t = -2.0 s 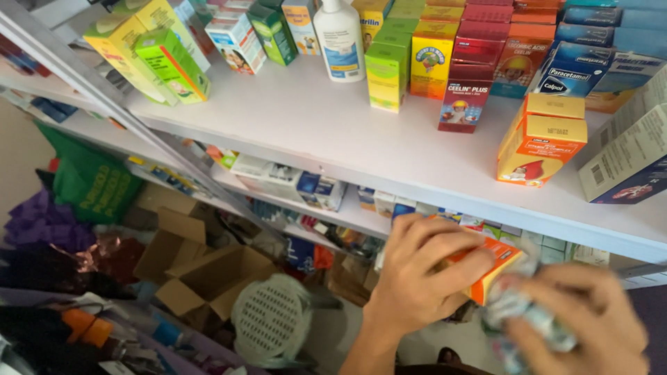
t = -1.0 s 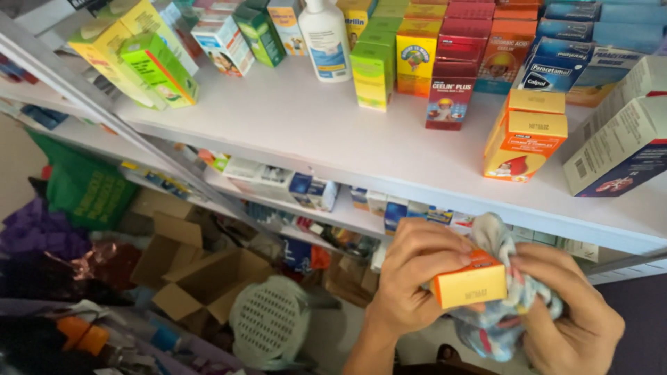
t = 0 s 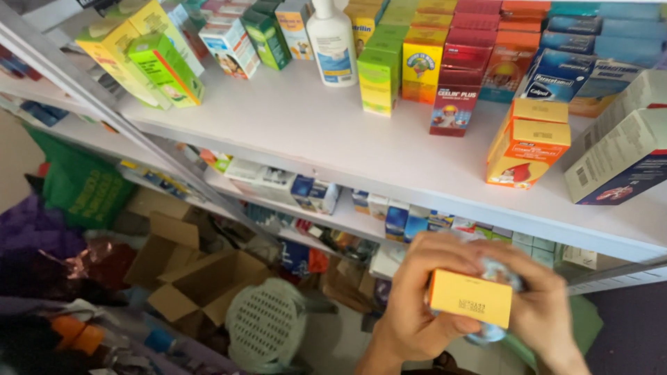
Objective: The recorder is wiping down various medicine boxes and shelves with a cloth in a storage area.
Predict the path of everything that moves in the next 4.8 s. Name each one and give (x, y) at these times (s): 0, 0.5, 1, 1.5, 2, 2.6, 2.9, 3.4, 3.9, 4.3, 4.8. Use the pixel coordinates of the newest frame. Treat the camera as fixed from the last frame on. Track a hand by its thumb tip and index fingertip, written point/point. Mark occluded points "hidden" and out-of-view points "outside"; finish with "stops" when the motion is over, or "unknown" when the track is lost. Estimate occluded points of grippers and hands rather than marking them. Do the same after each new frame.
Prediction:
patterned light blue cloth: (498, 277) (514, 297) (472, 316) (544, 260) (542, 314) (536, 329) (550, 293) (558, 331) (519, 317) (506, 321) (538, 325)
orange and yellow vitamin box: (469, 297) (471, 298) (436, 152) (451, 140) stops
orange and yellow vitamin box: (527, 154) (527, 154) (527, 154) (527, 154) (528, 238) (528, 310) (544, 326) (553, 332) (507, 275) (484, 279) (521, 281)
left hand: (485, 334)/(468, 272) (444, 278)/(461, 238) (444, 156)/(431, 124) (508, 216)/(485, 174) (535, 247)/(506, 212) (469, 316)/(511, 266) (501, 335)/(524, 276) (512, 335)/(537, 283) (457, 283)/(496, 254) (433, 267)/(478, 249) (489, 281)/(497, 260)
right hand: (490, 284)/(486, 254) (502, 292)/(493, 272) (488, 297)/(480, 279) (567, 243)/(604, 195) (543, 271)/(546, 229) (533, 324)/(557, 305) (514, 326)/(536, 322) (524, 341)/(562, 344) (497, 303)/(512, 298) (502, 305)/(517, 298) (540, 307)/(551, 286)

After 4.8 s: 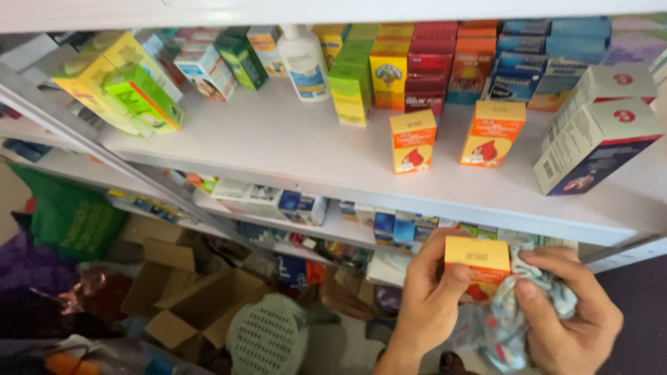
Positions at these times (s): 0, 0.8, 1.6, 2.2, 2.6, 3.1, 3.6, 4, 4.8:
patterned light blue cloth: (513, 307) (529, 317) (509, 306) (482, 310) (476, 305) (486, 285) (499, 292) (476, 297) (474, 282)
orange and yellow vitamin box: (476, 268) (488, 282) (484, 264) (463, 250) (460, 248) (467, 236) (486, 235) (466, 231) (456, 226)
left hand: (459, 269)/(469, 249) (478, 265)/(481, 251) (472, 255)/(476, 239) (460, 243)/(467, 231) (457, 243)/(460, 235) (462, 233)/(469, 228) (478, 224)/(476, 219) (459, 218)/(462, 220) (447, 212)/(457, 207)
right hand: (514, 290)/(522, 269) (523, 295)/(540, 279) (514, 285)/(525, 266) (497, 282)/(503, 266) (489, 279)/(497, 263) (496, 263)/(503, 252) (522, 241)/(525, 232) (495, 255)/(500, 246) (496, 225)/(499, 217)

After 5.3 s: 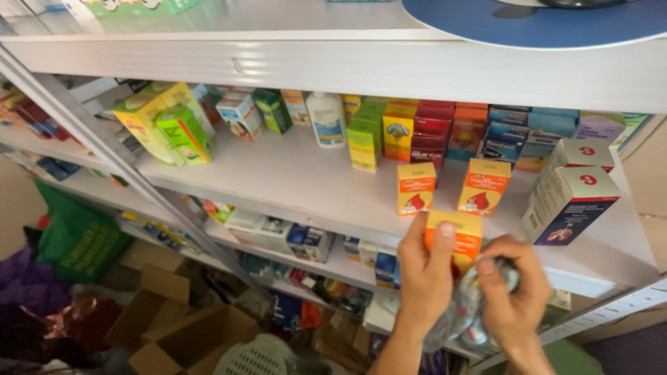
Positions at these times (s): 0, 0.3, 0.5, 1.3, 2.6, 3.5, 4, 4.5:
patterned light blue cloth: (465, 307) (458, 324) (473, 315) (462, 340) (444, 310) (482, 348) (478, 325) (462, 333)
orange and yellow vitamin box: (454, 240) (453, 246) (465, 245) (443, 270) hidden (466, 304) (455, 285) (408, 275)
left hand: (445, 223)/(454, 223) (446, 228)/(454, 229) (456, 234)/(461, 233) (430, 251)/(449, 244) (426, 295)/(443, 274) (438, 287)/(456, 273) (451, 291)/(452, 275) (394, 266)/(399, 254)
right hand: (485, 261)/(488, 255) (484, 272)/(484, 266) (495, 268)/(495, 265) (484, 290)/(483, 283) (425, 348)/(446, 284) (489, 329)/(507, 286) (482, 338)/(491, 296) (465, 329)/(455, 290)

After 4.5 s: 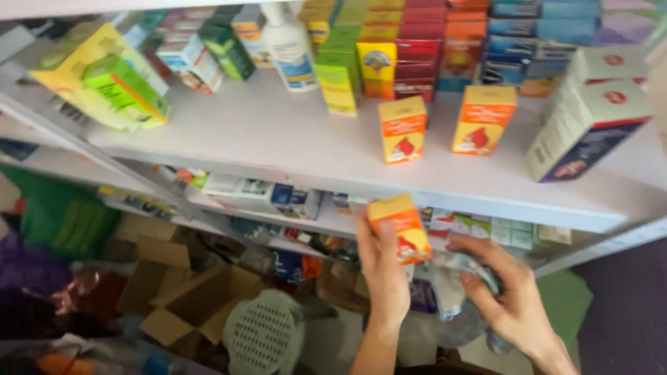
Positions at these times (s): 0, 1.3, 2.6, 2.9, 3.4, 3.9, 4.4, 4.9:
patterned light blue cloth: (459, 283) (481, 199) (448, 298) (428, 359) outside (442, 374) (470, 369) (475, 342)
orange and yellow vitamin box: (399, 228) (425, 134) stops
orange and yellow vitamin box: (483, 121) (483, 121) (421, 305) (402, 326) outside (408, 352) (430, 361) (449, 361)
left hand: (382, 222)/(388, 207) (454, 200)/(427, 172) (393, 292)/(408, 256) (391, 348)/(395, 299) outside/(400, 329) (387, 354)/(390, 308) (418, 357)/(407, 322) (422, 360)/(418, 327)
right hand: (462, 279)/(451, 239) (465, 169)/(489, 136) (475, 341)/(461, 298) outside/(426, 364) outside/(442, 369) outside/(439, 373) outside/(466, 330) outside/(471, 340)

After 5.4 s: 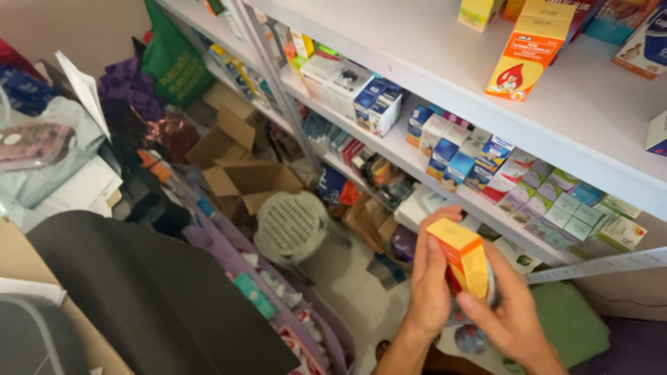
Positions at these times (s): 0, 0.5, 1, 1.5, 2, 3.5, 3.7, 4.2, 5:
patterned light blue cloth: (477, 312) (470, 293) (430, 252) (463, 258) (456, 208) (422, 129) (399, 109) (404, 112) (454, 132)
orange and yellow vitamin box: (548, 10) (548, 10) (548, 10) (548, 10) (548, 10) outside outside stops
orange and yellow vitamin box: (523, 63) (523, 63) (523, 63) (523, 63) (523, 63) (494, 15) outside outside outside
orange and yellow vitamin box: (461, 258) (523, 243) (479, 267) (509, 241) (526, 119) (483, 55) (450, 29) (452, 20) (452, 20)
left hand: (426, 232)/(454, 212) (462, 262)/(470, 257) (445, 251)/(441, 227) (463, 246)/(468, 237) (504, 168)/(460, 115) (466, 91)/(467, 28) (442, 66)/(441, 9) (423, 64)/(404, 19) (432, 122)/(424, 98)
right hand: (460, 293)/(475, 241) (517, 258)/(531, 211) (497, 263)/(497, 235) (512, 243)/(514, 223) (524, 132)/(561, 106) (472, 77)/(500, 25) (445, 45)/outside (445, 68)/(480, 25) (478, 111)/(486, 84)

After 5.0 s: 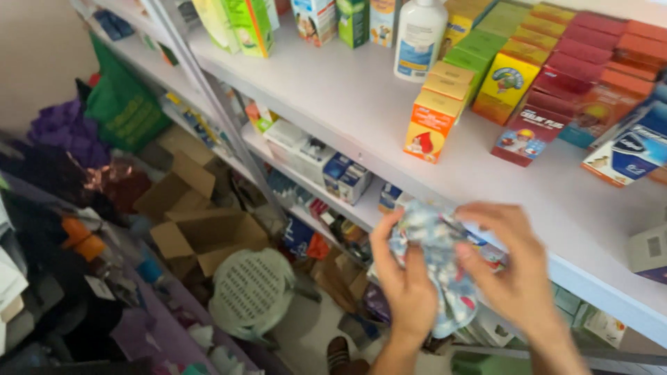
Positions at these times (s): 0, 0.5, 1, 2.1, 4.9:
patterned light blue cloth: (438, 260) (315, 192) (305, 121) (310, 119) (340, 145)
orange and yellow vitamin box: (430, 127) (427, 123) (429, 132) (373, 48) (411, 61)
white lotion bottle with blue label: (419, 40) (419, 40) (419, 40) (492, 60) hidden
left hand: (413, 243)/(402, 214) (404, 172)/(369, 125) (368, 131)/(352, 77) (354, 58)/(346, 34) (370, 71)/(359, 41)
right hand: (463, 240)/(469, 214) (425, 159)/(442, 113) (359, 182)/(369, 159) (482, 27)/(496, 10) (434, 71)/(431, 30)

